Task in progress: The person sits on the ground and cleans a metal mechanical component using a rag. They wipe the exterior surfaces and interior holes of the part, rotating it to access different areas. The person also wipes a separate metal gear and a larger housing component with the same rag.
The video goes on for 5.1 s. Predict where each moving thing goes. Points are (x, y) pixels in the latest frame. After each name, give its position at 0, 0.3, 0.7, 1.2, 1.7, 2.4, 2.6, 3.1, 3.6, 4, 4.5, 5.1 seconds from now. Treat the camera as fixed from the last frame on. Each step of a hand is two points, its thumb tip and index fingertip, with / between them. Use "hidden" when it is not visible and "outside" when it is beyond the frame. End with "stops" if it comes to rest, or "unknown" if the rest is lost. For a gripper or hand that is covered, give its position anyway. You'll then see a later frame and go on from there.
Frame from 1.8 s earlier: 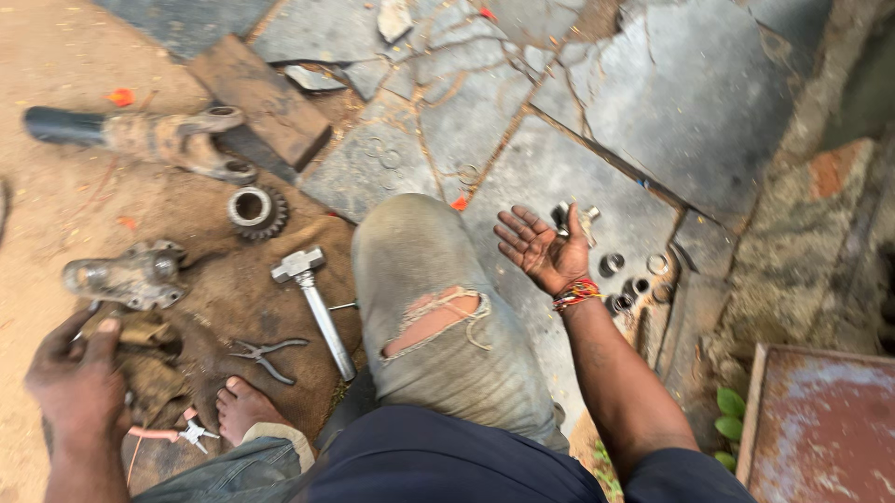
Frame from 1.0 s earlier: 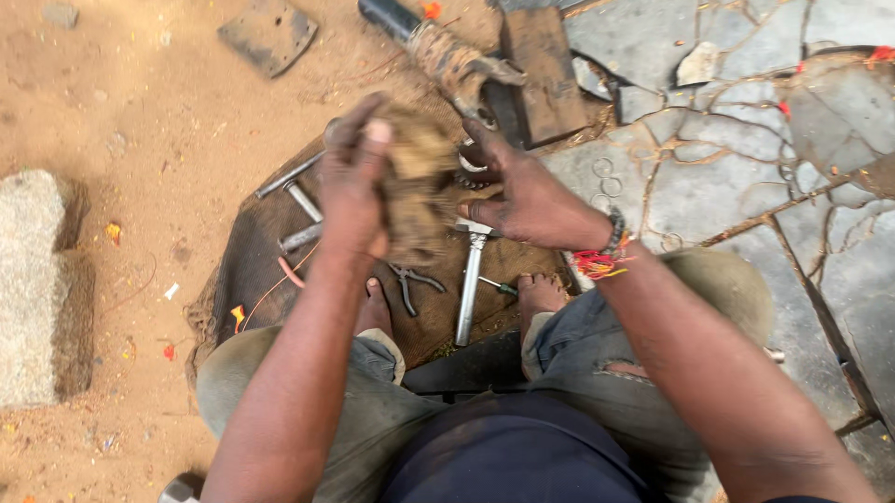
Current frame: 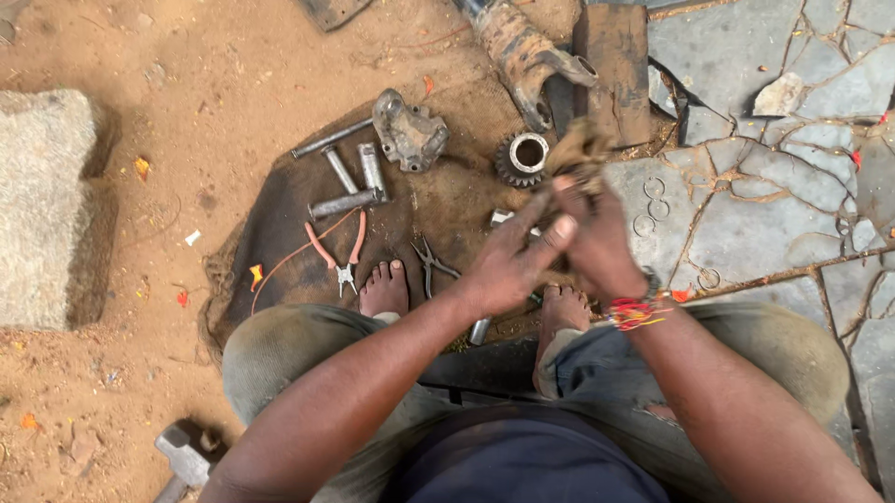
dirty brown rag: (578, 168) (606, 153) (562, 169) (570, 176) (571, 168) (570, 169) (552, 177) (537, 199) (546, 176) (518, 197) (447, 137) (278, 86)
left hand: (566, 223)/(549, 188) (598, 255)/(563, 201) (569, 241)/(545, 213) (565, 239)/(550, 223) (565, 250)/(560, 245) (567, 249)/(561, 248) (565, 248)/(559, 248) (553, 241)/(545, 242) (542, 227)/(523, 213) (530, 214)/(522, 204) (432, 127)/(423, 113) (213, 60)/(226, 49)
right hand: (557, 180)/(550, 178) (602, 153)/(587, 153) (561, 180)/(550, 180) (563, 182)/(564, 174) (574, 176)/(570, 175) (582, 171)/(587, 190) (559, 193)/(560, 204) (546, 213)/(554, 216) (555, 196)/(555, 206) (528, 240)/(517, 233) (596, 151)/(591, 141) (609, 145)/(608, 134)

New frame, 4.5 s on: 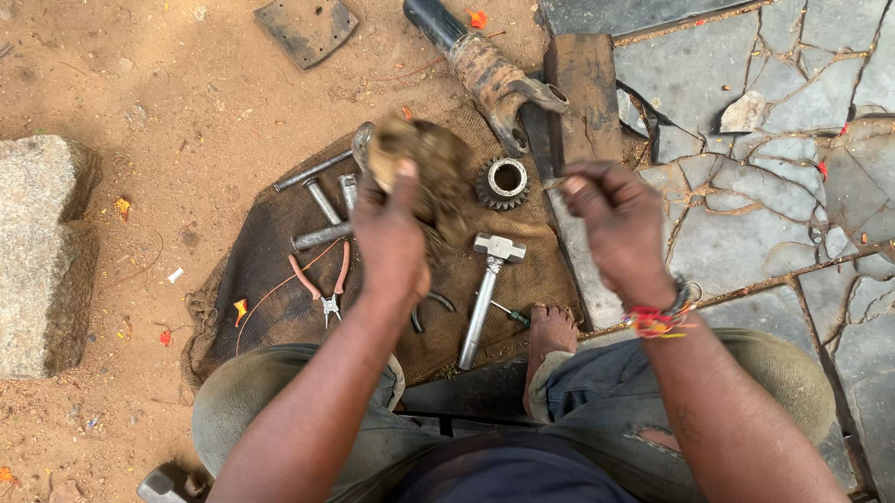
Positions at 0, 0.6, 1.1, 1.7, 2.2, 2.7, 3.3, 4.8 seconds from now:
dirty brown rag: (424, 175) (255, 135) (240, 123) (238, 116) (239, 125) (325, 163) (334, 127) (463, 136)
rusty forked drive shaft yoke: (492, 78) (492, 78) (492, 78) (492, 78) (492, 78) (491, 53) (466, 41) (436, 215)
left hand: (408, 167)/(400, 152) (190, 115)/(204, 102) (178, 117)/(185, 128) (154, 113)/(177, 116) (171, 115)/(216, 97) (273, 155)/(277, 149) (296, 124)/(306, 110) (461, 174)/(446, 121)
right hand: (567, 184)/(562, 174) (579, 178)/(577, 167) (584, 180)/(585, 168) (566, 211)/(581, 189) (593, 134)/(612, 112) (554, 119)/(565, 92) (500, 112)/(513, 100) (466, 270)/(475, 228)

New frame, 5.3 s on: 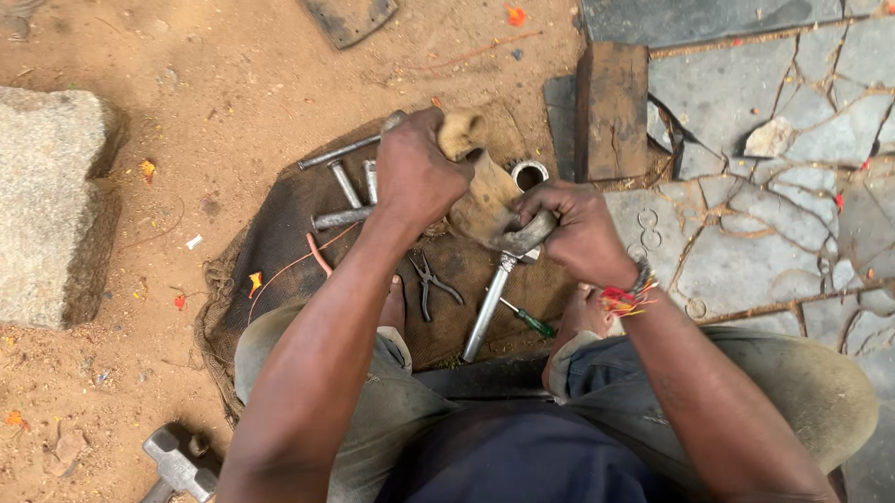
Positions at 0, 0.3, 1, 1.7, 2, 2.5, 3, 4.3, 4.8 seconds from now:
dirty brown rag: (459, 137) (458, 140) (483, 301) (564, 243) (563, 221) (498, 264) (509, 247) (522, 231) (513, 236)
rusty forked drive shaft yoke: (489, 203) (498, 201) (487, 205) (492, 199) (479, 189) (476, 194) (468, 184) (481, 181) (482, 187)
left hand: (471, 163)/(451, 144) (470, 174)/(445, 147) (467, 262)/(451, 249) (482, 164)/(446, 142) (475, 121)/(463, 122) (465, 131)/(462, 121) (458, 110)/(457, 107) (464, 106)/(477, 107) (447, 117)/(456, 123)
right hand: (536, 235)/(525, 220) (541, 220)/(530, 180) (528, 242)/(544, 201) (563, 245)/(558, 243) (542, 253)/(560, 250) (508, 261)/(509, 262) (515, 221)/(506, 229) (520, 253)/(528, 252) (521, 213)/(538, 232)

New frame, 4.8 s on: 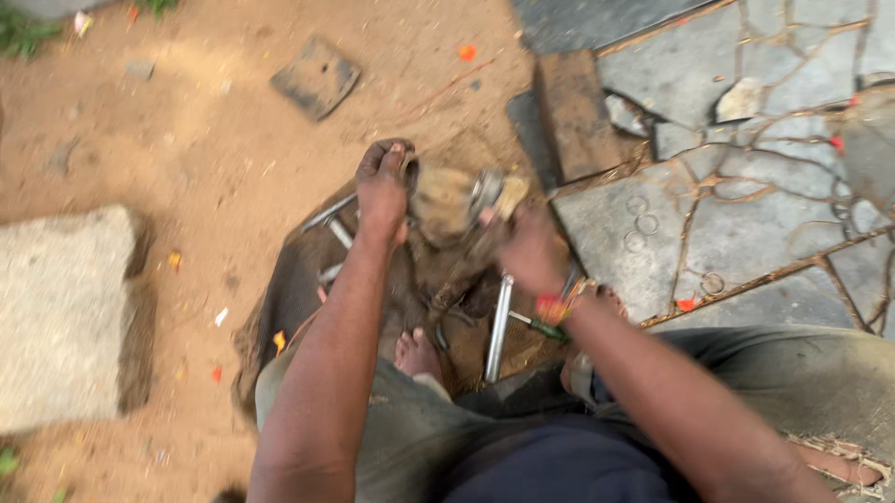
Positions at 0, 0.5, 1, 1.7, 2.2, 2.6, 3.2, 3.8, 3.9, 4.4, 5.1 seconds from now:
dirty brown rag: (482, 238) (498, 160) (524, 190) (464, 227) (476, 209) (492, 265) (464, 213) (563, 238) (568, 228) (481, 183) (500, 155)
rusty forked drive shaft yoke: (447, 198) (443, 169) (457, 192) (426, 153) (438, 150) (446, 162) (434, 155) (442, 175) (443, 173) (437, 178) (435, 182)
left hand: (400, 144)/(408, 147) (444, 181)/(395, 119) (434, 130)/(410, 125) (466, 135)/(368, 123) (484, 158)/(398, 100) (479, 148)/(395, 89) (476, 152)/(394, 97) (426, 96)/(385, 89) (431, 102)/(385, 90) (406, 136)/(390, 134) (381, 132)/(380, 148)
right hand: (484, 216)/(506, 230) (482, 164)/(485, 164) (508, 205)/(506, 200) (471, 223)/(468, 226) (474, 230)/(479, 224) (506, 240)/(494, 236) (467, 215)/(462, 216) (565, 241)/(556, 232) (572, 234)/(563, 224) (453, 204)/(492, 152) (470, 207)/(487, 152)

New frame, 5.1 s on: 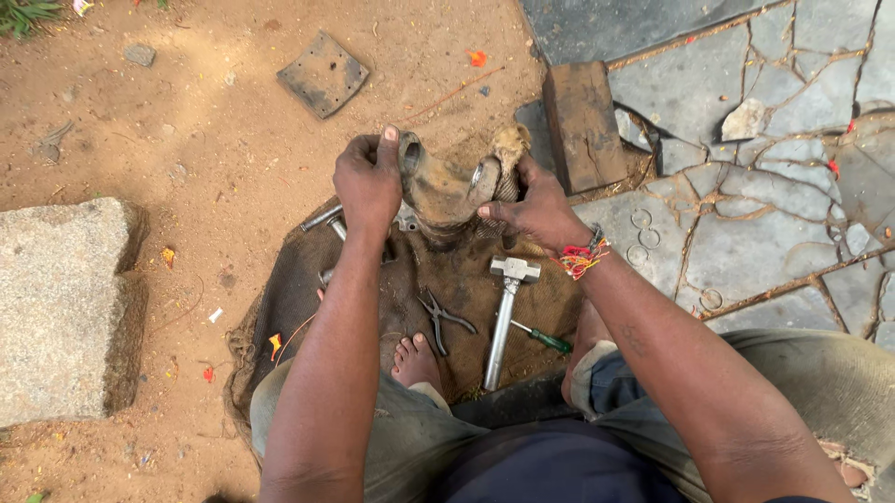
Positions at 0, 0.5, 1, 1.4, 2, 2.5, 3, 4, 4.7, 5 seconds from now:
dirty brown rag: (509, 161) (507, 182) (508, 177) (504, 168) (510, 154) (492, 142) (504, 127) (542, 136) (573, 300) (549, 313)
rusty forked drive shaft yoke: (443, 186) (446, 185) (446, 178) (444, 181) (460, 176) (450, 172) (459, 169) (454, 179) stops
left hand: (392, 133)/(388, 150) (407, 142)/(405, 134) (400, 128)/(388, 119) (417, 139)/(388, 124) (416, 152)/(393, 136) (414, 150)/(393, 131) (421, 128)/(401, 117) (350, 110)/(352, 115) (544, 292)/(527, 220) (529, 305)/(543, 270)
right hand: (479, 211)/(495, 158) (464, 225)/(500, 181) (489, 209)/(499, 176) (466, 217)/(489, 165) (476, 206)/(516, 148) (456, 192)/(487, 149) (476, 181)/(513, 130) (544, 122)/(542, 109) (666, 242)/(592, 217) (545, 361)/(579, 311)

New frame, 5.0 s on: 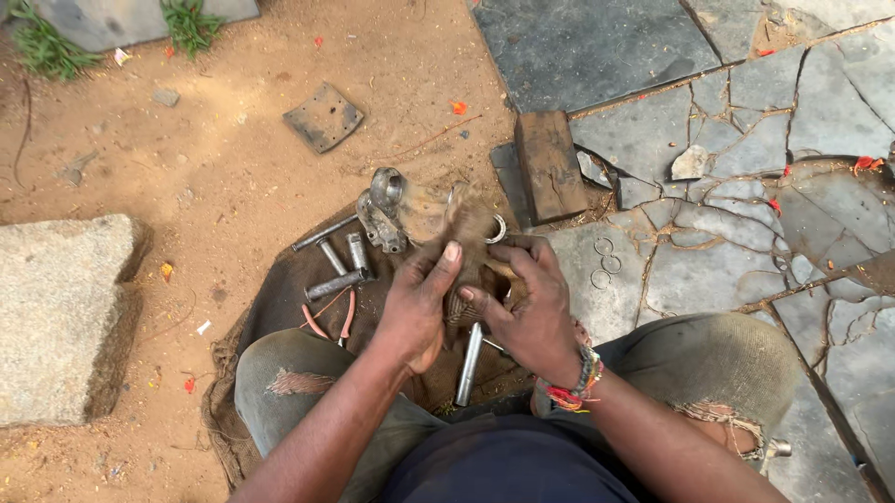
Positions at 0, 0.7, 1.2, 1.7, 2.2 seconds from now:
dirty brown rag: (471, 258) (512, 290) (533, 307) (479, 282) (490, 353)
left hand: (454, 248)/(472, 235) (460, 296)/(465, 291) (448, 294)/(451, 295) (418, 284)/(424, 287) (479, 364)/(464, 338)
right hand: (467, 293)/(491, 252) (539, 284)/(535, 289) (598, 253)/(592, 255) (601, 253)/(628, 223) (511, 328)/(477, 334)

